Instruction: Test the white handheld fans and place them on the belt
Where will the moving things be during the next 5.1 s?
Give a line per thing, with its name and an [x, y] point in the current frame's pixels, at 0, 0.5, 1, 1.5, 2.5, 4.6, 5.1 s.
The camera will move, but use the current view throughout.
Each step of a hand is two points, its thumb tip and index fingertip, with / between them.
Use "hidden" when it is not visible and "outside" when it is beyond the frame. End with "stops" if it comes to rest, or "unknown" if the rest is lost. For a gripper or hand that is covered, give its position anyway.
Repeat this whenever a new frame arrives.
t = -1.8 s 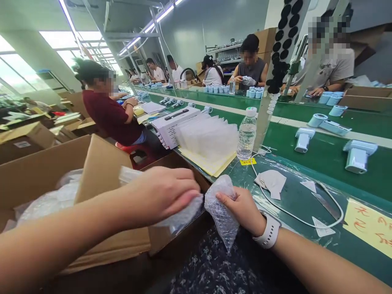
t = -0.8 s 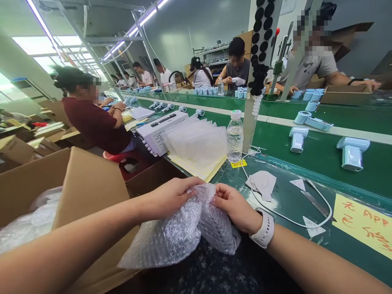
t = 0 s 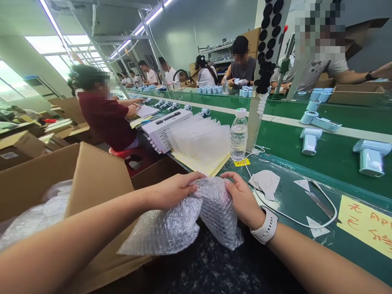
stack of bubble wrap bags: [219, 212] [218, 216] [204, 202] [192, 189] [205, 201] hidden [126, 214]
bubble wrap bag: [165, 227] [166, 228] [164, 201] [168, 184] [193, 194] hidden hidden
white handheld fan: [310, 140] [310, 140] [310, 140] [310, 140] [310, 140] [347, 140] [320, 153]
white handheld fan: [371, 157] [371, 157] [371, 157] [371, 157] [371, 157] [382, 145] hidden
left hand: [197, 186]/[207, 182] [198, 186]/[208, 182] [177, 156]/[184, 148] [172, 149]/[178, 145] [191, 160]/[189, 154] unknown
right hand: [222, 178]/[220, 180] [226, 175]/[223, 187] [209, 199]/[212, 194] [209, 199]/[208, 191] [211, 204]/[206, 185] [335, 151]/[354, 154] unknown

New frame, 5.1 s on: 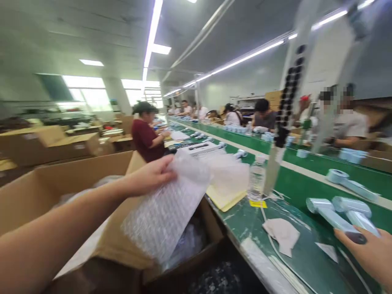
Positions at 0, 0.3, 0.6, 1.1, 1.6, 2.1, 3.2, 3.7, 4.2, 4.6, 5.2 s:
stack of bubble wrap bags: [170, 208] [138, 225] [179, 265] [202, 258] [205, 252] [209, 251] [206, 269] [205, 269] [207, 269] [203, 270] [208, 250]
bubble wrap bag: hidden hidden hidden hidden hidden hidden hidden hidden hidden [133, 176] [203, 242]
white handheld fan: [342, 218] [317, 220] [289, 223] stops
left hand: [181, 179]/[181, 170] [148, 184]/[149, 177] [189, 250]/[187, 237] [144, 178]/[144, 180] [114, 206]/[110, 206] [162, 208]/[149, 224] [170, 181]/[171, 175] unknown

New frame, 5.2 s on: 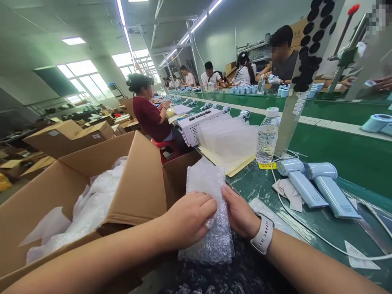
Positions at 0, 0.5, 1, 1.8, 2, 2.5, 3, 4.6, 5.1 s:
stack of bubble wrap bags: [208, 211] [214, 208] [210, 209] [214, 213] [212, 213] [208, 209] [210, 210] [217, 218] [219, 220]
bubble wrap bag: [205, 204] [204, 208] [186, 186] [202, 209] [206, 212] [205, 211] hidden hidden hidden
left hand: [206, 218]/[209, 221] [209, 189]/[199, 196] [196, 168]/[190, 170] [217, 186]/[216, 194] [214, 186]/[212, 195] [201, 184]/[196, 185] [205, 198]/[210, 173] unknown
right hand: [221, 185]/[211, 184] [214, 192]/[213, 184] [217, 187]/[213, 183] [216, 186]/[209, 182] [212, 191]/[207, 186] [224, 182]/[213, 181] [225, 180]/[216, 176] [217, 191]/[219, 189] [217, 190]/[216, 187]

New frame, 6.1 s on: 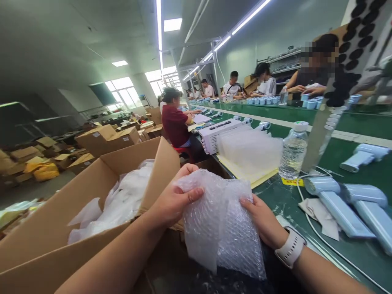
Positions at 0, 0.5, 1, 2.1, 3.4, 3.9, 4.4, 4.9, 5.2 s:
stack of bubble wrap bags: [239, 230] [235, 223] [234, 221] [239, 209] [233, 214] [232, 219] [233, 225] [233, 224] [236, 218]
bubble wrap bag: [202, 216] [232, 223] [232, 222] hidden hidden hidden hidden hidden hidden
left hand: [205, 190]/[198, 177] [231, 185]/[228, 190] [227, 182]/[220, 190] [239, 231]/[256, 230] [238, 194]/[228, 190] [233, 197]/[232, 195] [234, 195]/[228, 188] [228, 192]/[228, 192] [227, 205]/[235, 202]
right hand: [238, 197]/[235, 195] [238, 194]/[234, 188] [241, 196]/[233, 186] [244, 192]/[239, 187] [240, 194]/[237, 187] [240, 195]/[237, 187] [243, 192]/[233, 185] [243, 192]/[233, 186] [247, 190]/[238, 186]

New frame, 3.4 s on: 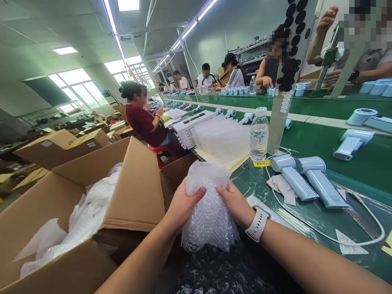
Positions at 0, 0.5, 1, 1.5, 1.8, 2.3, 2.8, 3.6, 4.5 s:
stack of bubble wrap bags: [208, 206] [208, 211] [208, 216] [208, 216] [212, 209] [212, 208] [210, 212] [209, 213] [211, 211]
left hand: [208, 187]/[202, 184] [206, 190]/[206, 188] [207, 188]/[202, 182] [202, 186]/[203, 185] [203, 198]/[211, 194] [208, 196]/[210, 196] [210, 196]/[210, 191] [197, 178]/[194, 177] [208, 184]/[199, 173]

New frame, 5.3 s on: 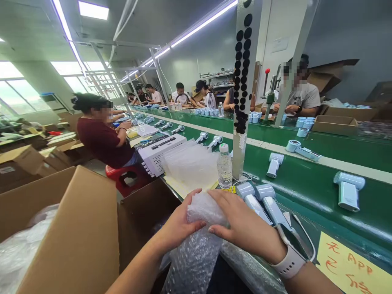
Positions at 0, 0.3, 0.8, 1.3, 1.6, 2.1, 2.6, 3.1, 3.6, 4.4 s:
stack of bubble wrap bags: [195, 243] [192, 181] [196, 169] [197, 170] [198, 173] [195, 171] [191, 168] [197, 162] stops
white handheld fan: [349, 189] [349, 189] [349, 189] [349, 189] [349, 189] [349, 189] [349, 189] [349, 189] [349, 189] [327, 171]
white handheld fan: [274, 164] [274, 164] [274, 164] [274, 164] [274, 164] [274, 164] [274, 164] [274, 164] [274, 164] [301, 164]
left hand: [206, 219]/[200, 189] [193, 161]/[197, 160] [204, 157]/[202, 154] [210, 162]/[215, 148] [205, 162]/[210, 146] [213, 163]/[215, 147] [208, 167]/[203, 151] [311, 214]/[314, 203] [289, 207]/[289, 204] [302, 211]/[309, 204]
right hand: [207, 228]/[203, 193] [246, 234]/[240, 208] [295, 230]/[289, 223] [292, 231]/[287, 225] [293, 230]/[287, 226] [290, 230]/[284, 227] [294, 228]/[291, 225] unknown

